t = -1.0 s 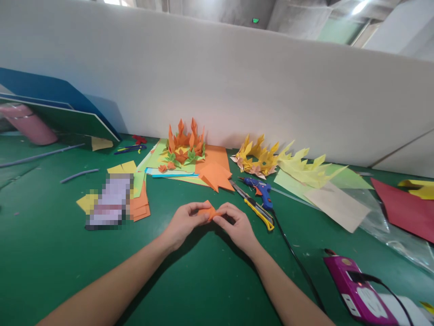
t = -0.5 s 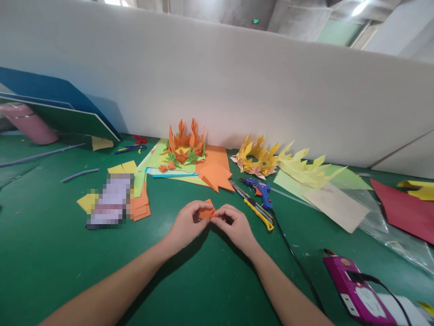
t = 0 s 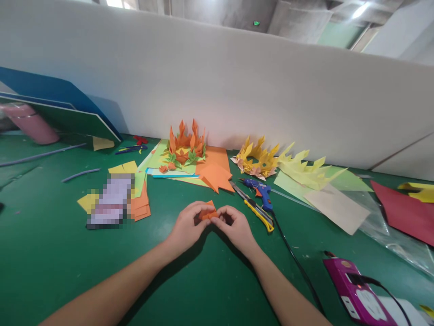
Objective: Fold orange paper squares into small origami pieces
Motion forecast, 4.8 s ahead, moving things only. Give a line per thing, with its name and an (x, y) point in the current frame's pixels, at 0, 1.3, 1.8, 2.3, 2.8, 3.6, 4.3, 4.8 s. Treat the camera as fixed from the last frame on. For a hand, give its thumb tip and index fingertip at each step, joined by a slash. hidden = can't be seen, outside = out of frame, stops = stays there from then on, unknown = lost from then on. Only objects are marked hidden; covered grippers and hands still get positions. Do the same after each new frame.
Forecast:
left hand: (208, 219)/(215, 212) (217, 226)/(214, 214) (217, 226)/(214, 213) (216, 223)/(214, 212) (211, 225)/(214, 213) (210, 216)/(212, 211) (215, 218)/(213, 213) (214, 217)/(209, 210)
right hand: (212, 218)/(215, 220) (211, 218)/(216, 227) (212, 217)/(217, 227) (214, 214)/(218, 223) (214, 216)/(219, 225) (213, 218)/(214, 226) (213, 221)/(221, 229) (215, 215)/(222, 229)

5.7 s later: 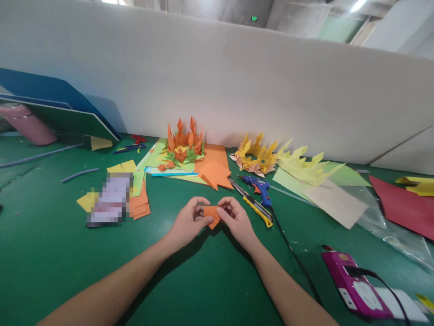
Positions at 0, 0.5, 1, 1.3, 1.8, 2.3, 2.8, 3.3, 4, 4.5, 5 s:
small folded orange paper: (212, 216) (210, 214) (209, 211) (208, 212) (208, 212) (209, 213) (212, 220) (213, 213) (208, 208) (205, 209) (210, 211)
left hand: (215, 218)/(209, 206) (212, 213)/(204, 201) (212, 215)/(204, 199) (210, 214)/(204, 201) (211, 214)/(202, 204) (210, 214)/(202, 201) (216, 220)/(204, 209) (216, 212)/(210, 216) (213, 206)/(213, 210) (213, 206)/(212, 211) (218, 212)/(216, 214)
right hand: (216, 208)/(219, 207) (216, 212)/(214, 210) (214, 213)/(214, 212) (212, 214)/(214, 214) (211, 215)/(213, 216) (211, 216)/(215, 216) (213, 220)/(220, 213) (214, 215)/(221, 211) (211, 214)/(211, 213) (212, 213)/(210, 212) (218, 208)/(219, 213)

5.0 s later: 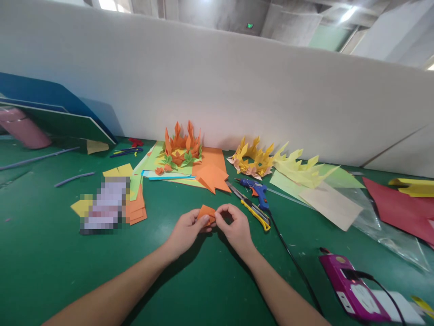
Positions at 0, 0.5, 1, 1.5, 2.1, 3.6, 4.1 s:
left hand: (216, 216)/(214, 218) (215, 219)/(213, 220) (213, 218)/(212, 220) (216, 217)/(213, 221) (212, 214)/(212, 216) (212, 218)/(207, 212) (210, 223)/(206, 205)
right hand: (216, 212)/(217, 217) (215, 214)/(216, 218) (212, 215)/(215, 216) (213, 214)/(214, 219) (212, 216)/(213, 216) (212, 215)/(210, 212) (209, 216)/(206, 216)

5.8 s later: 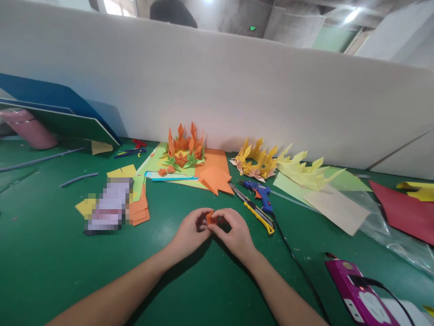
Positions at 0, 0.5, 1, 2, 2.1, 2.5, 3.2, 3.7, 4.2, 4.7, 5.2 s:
small folded orange paper: (212, 219) (212, 226) (213, 229) (216, 217) (215, 217) (215, 218) (219, 215) (209, 211) (207, 213) (208, 214) (210, 215)
left hand: (212, 230)/(214, 213) (214, 221)/(218, 216) (214, 219)/(220, 220) (214, 218)/(210, 218) (213, 220)/(210, 220) (213, 213)/(207, 218) (206, 206)/(204, 208) (221, 229)/(213, 209) (210, 207)/(206, 213) (212, 209)/(212, 212) (219, 217)/(216, 214)
right hand: (208, 223)/(210, 223) (215, 216)/(213, 222) (215, 218)/(214, 222) (216, 218)/(215, 219) (216, 217)/(214, 220) (219, 212)/(214, 211) (218, 214)/(219, 216) (211, 223)/(212, 215) (209, 221)/(210, 216) (215, 218)/(213, 217) (219, 215)/(220, 221)

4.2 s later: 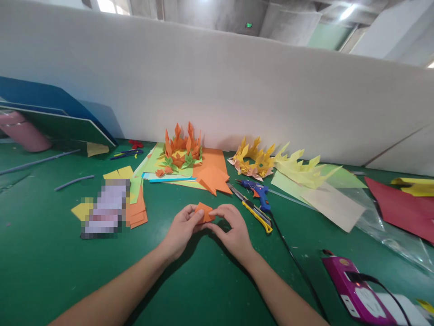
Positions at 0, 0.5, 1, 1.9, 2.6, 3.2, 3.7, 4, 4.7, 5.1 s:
small folded orange paper: (205, 214) (207, 215) (209, 215) (206, 217) (210, 219) (216, 215) (214, 220) (214, 218) (213, 221) (216, 223)
left hand: (208, 208)/(204, 213) (210, 210)/(211, 213) (217, 218)/(214, 214) (214, 217)/(210, 216) (213, 219)/(212, 218) (216, 224)/(209, 216) (211, 217)/(209, 215) (214, 222)/(212, 215) (213, 221)/(213, 219) (210, 221)/(217, 221)
right hand: (208, 222)/(209, 216) (214, 218)/(212, 218) (217, 216)/(219, 221) (212, 217)/(220, 215) (214, 222)/(216, 217) (220, 211)/(219, 214) (213, 218)/(213, 220) (215, 217)/(216, 222) (213, 218)/(215, 223) (213, 220)/(218, 211)

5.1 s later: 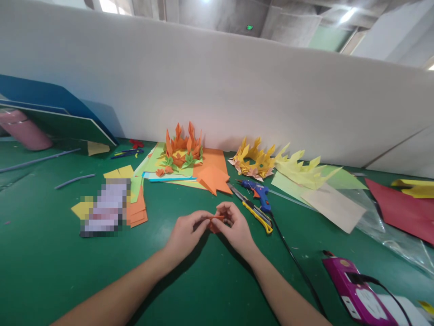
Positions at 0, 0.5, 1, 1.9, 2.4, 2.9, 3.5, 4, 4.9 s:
small folded orange paper: (216, 223) (216, 224) (210, 215) (207, 214) (208, 214) (210, 215) stops
left hand: (210, 221)/(217, 220) (210, 219)/(212, 218) (211, 210)/(202, 217) (212, 212)/(210, 218) (213, 213)/(212, 221) (215, 214)/(214, 221) (221, 223)/(217, 219) (218, 220)/(212, 218) (209, 217)/(203, 215)
right hand: (213, 220)/(218, 211) (213, 219)/(217, 212) (216, 216)/(222, 206) (211, 221)/(206, 222) (210, 221)/(208, 223) (212, 219)/(212, 224) (215, 218)/(218, 212) (213, 219)/(215, 212) (206, 229)/(212, 223)

